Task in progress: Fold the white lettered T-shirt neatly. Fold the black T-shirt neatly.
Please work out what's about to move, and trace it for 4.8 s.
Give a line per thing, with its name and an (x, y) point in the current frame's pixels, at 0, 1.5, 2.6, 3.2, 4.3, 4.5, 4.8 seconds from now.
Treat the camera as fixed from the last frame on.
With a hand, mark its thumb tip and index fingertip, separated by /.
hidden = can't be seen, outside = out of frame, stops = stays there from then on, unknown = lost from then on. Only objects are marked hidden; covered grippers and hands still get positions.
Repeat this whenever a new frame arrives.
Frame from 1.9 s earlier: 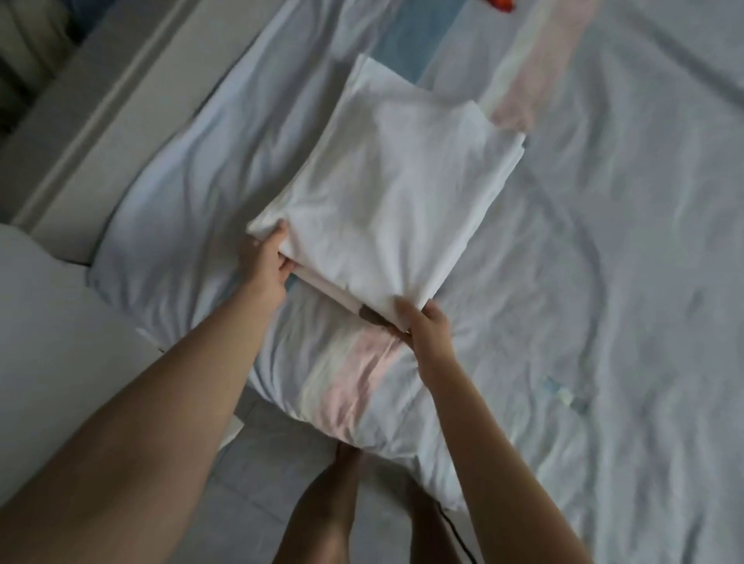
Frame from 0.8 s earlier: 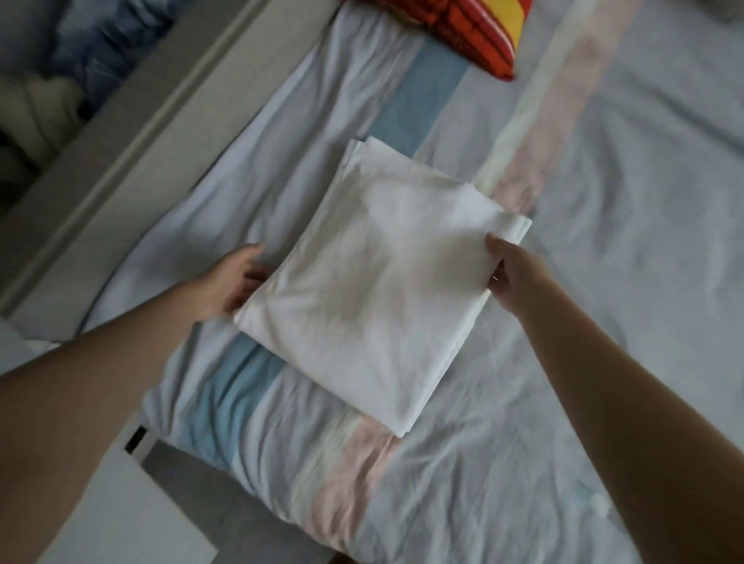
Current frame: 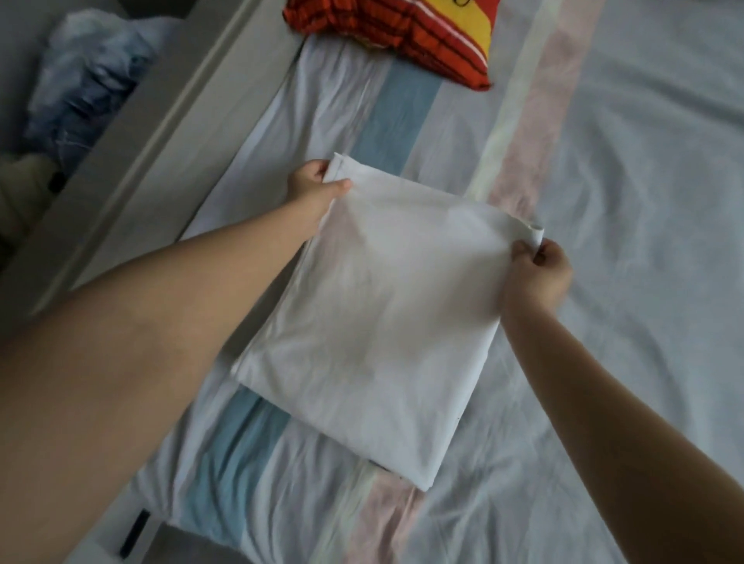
folded white T-shirt: (389, 316) (365, 304) stops
left hand: (346, 185)/(338, 172) outside outside unknown
right hand: (523, 249)/(519, 247) outside outside unknown

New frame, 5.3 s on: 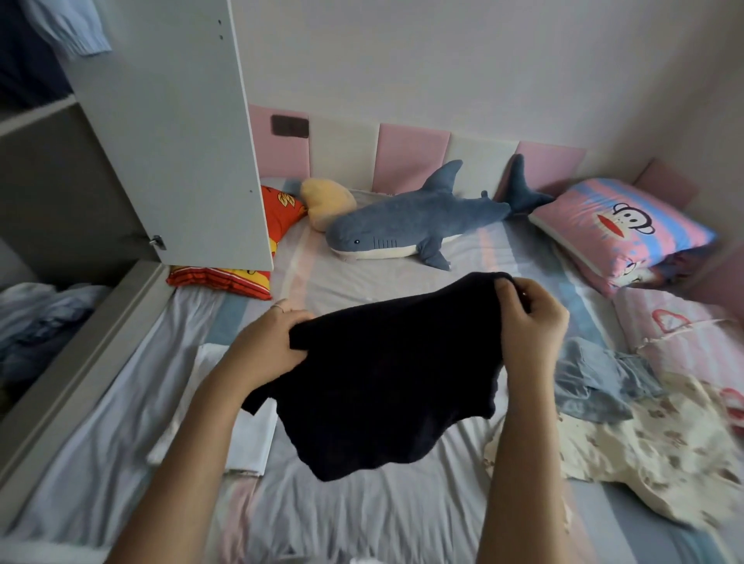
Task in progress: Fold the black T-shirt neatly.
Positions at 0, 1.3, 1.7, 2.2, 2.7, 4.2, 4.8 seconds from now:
black T-shirt: (389, 378) (373, 334) (371, 301) (354, 440) (355, 444) (358, 426) (354, 430)
left hand: (315, 347)/(323, 326) (281, 270)/(280, 273) (279, 320)/(298, 314) (285, 519)/(296, 517) (322, 380)/(313, 365) (328, 419)/(325, 399) (329, 477)/(329, 459)
right hand: (504, 281)/(495, 284) (499, 289)/(486, 281) (486, 348)/(479, 332) (432, 526)/(416, 517) (400, 388)/(409, 384) (397, 407)/(407, 388) (425, 473)/(440, 466)

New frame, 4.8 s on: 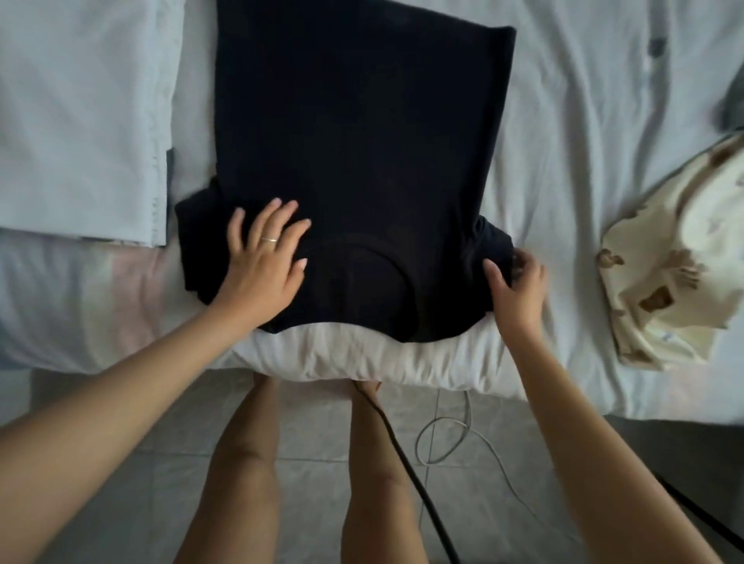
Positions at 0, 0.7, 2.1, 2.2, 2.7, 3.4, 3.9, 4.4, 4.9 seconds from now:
left hand: (299, 259)/(300, 223) (435, 205)/(477, 237) (406, 243)/(405, 221) (438, 279)/(420, 241) (450, 329)/(414, 237) (212, 222)/(186, 199) (194, 215)/(185, 204) (237, 191)/(270, 173) (260, 179)/(258, 170)
right hand: (487, 264)/(516, 252) (474, 277)/(463, 258) (462, 218)/(451, 194) (436, 253)/(425, 226) (426, 248)/(443, 201) (280, 274)/(271, 225) (264, 265)/(250, 203) (299, 233)/(324, 216) (325, 238)/(325, 233)

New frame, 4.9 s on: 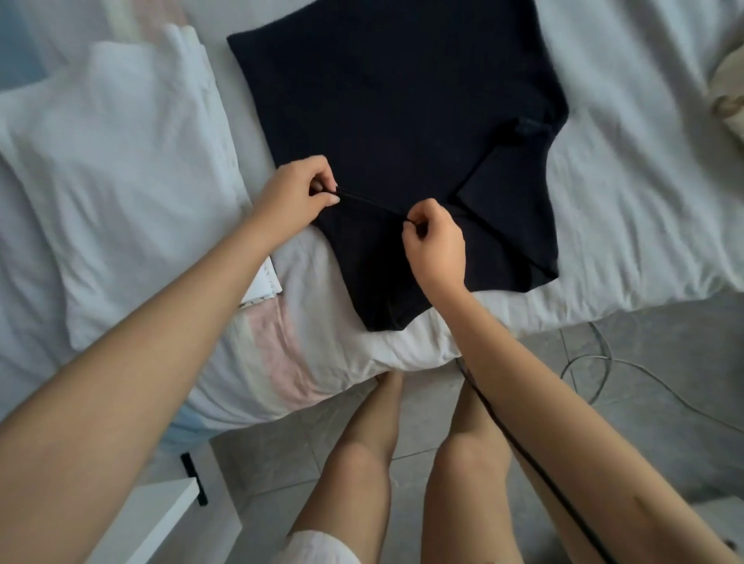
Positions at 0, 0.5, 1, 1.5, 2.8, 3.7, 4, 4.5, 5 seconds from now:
black T-shirt: (413, 140) (413, 143) (413, 147) (413, 147) (432, 173) (430, 173) (428, 168) (377, 185) (369, 195)
left hand: (334, 199)/(331, 191) (344, 196)/(337, 186) (375, 271)/(351, 177) (369, 318)/(381, 274) (322, 149)/(315, 152) (351, 249)/(338, 272) (339, 242)/(320, 225) (379, 219)/(372, 213) (350, 247)/(334, 239)
right hand: (412, 224)/(411, 219) (419, 223)/(419, 210) (388, 239)/(402, 184) (536, 278)/(519, 231) (503, 60)/(513, 65) (538, 162)/(558, 133) (532, 147)/(540, 107) (382, 218)/(387, 172) (414, 164)/(409, 125)

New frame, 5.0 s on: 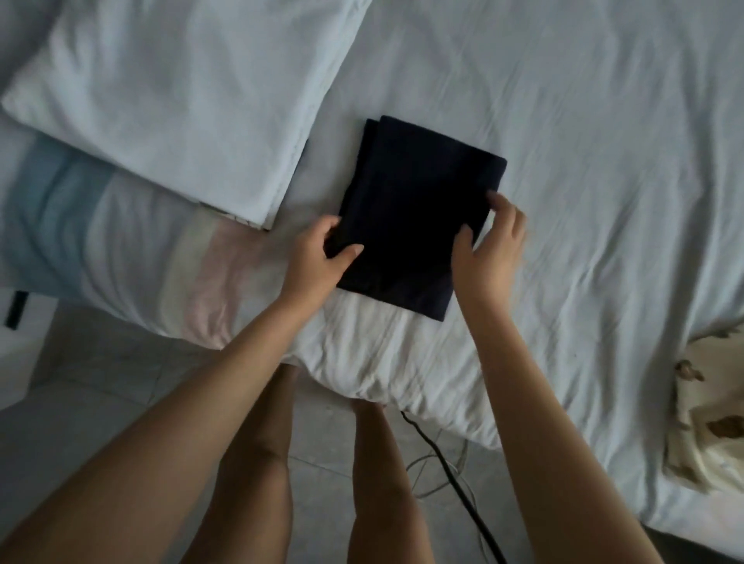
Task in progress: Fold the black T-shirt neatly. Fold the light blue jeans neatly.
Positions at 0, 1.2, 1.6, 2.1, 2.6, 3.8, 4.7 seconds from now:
black T-shirt: (413, 219) (404, 222) outside (205, 63) (206, 83) (207, 91) (207, 91)
left hand: (361, 246)/(353, 227) (339, 229)/(333, 232) outside (98, 86)/(98, 90) (90, 107)/(87, 109) (243, 161)/(157, 85) (669, 378)/(734, 270)
right hand: (469, 228)/(491, 195) (424, 251)/(429, 240) (308, 31)/outside (241, 142)/(237, 127) (240, 170)/(246, 171) (375, 140)/(398, 88) outside

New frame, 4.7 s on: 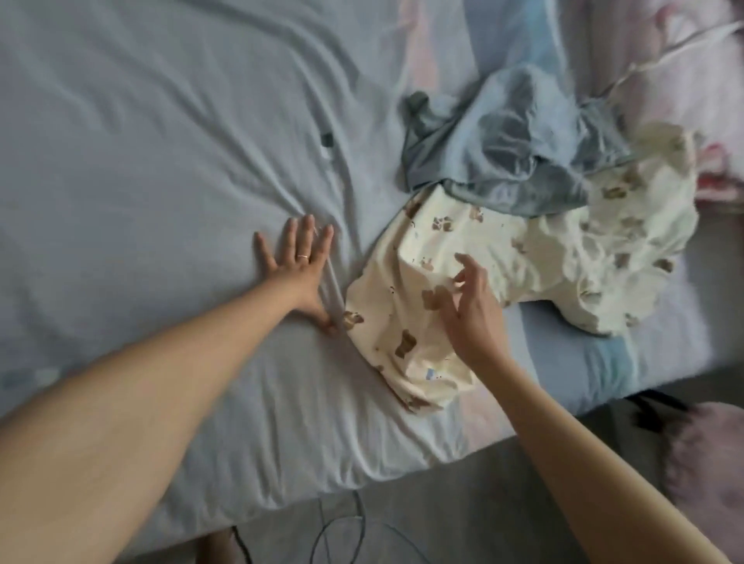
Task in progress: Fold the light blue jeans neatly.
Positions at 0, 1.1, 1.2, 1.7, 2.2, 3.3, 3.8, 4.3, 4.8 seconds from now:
light blue jeans: (517, 142) (354, 263) hidden hidden hidden hidden hidden outside (83, 194)
left hand: (340, 335)/(324, 223) (97, 518)/(119, 259) unknown
right hand: (445, 284)/(459, 254) (355, 338)/(318, 340) unknown

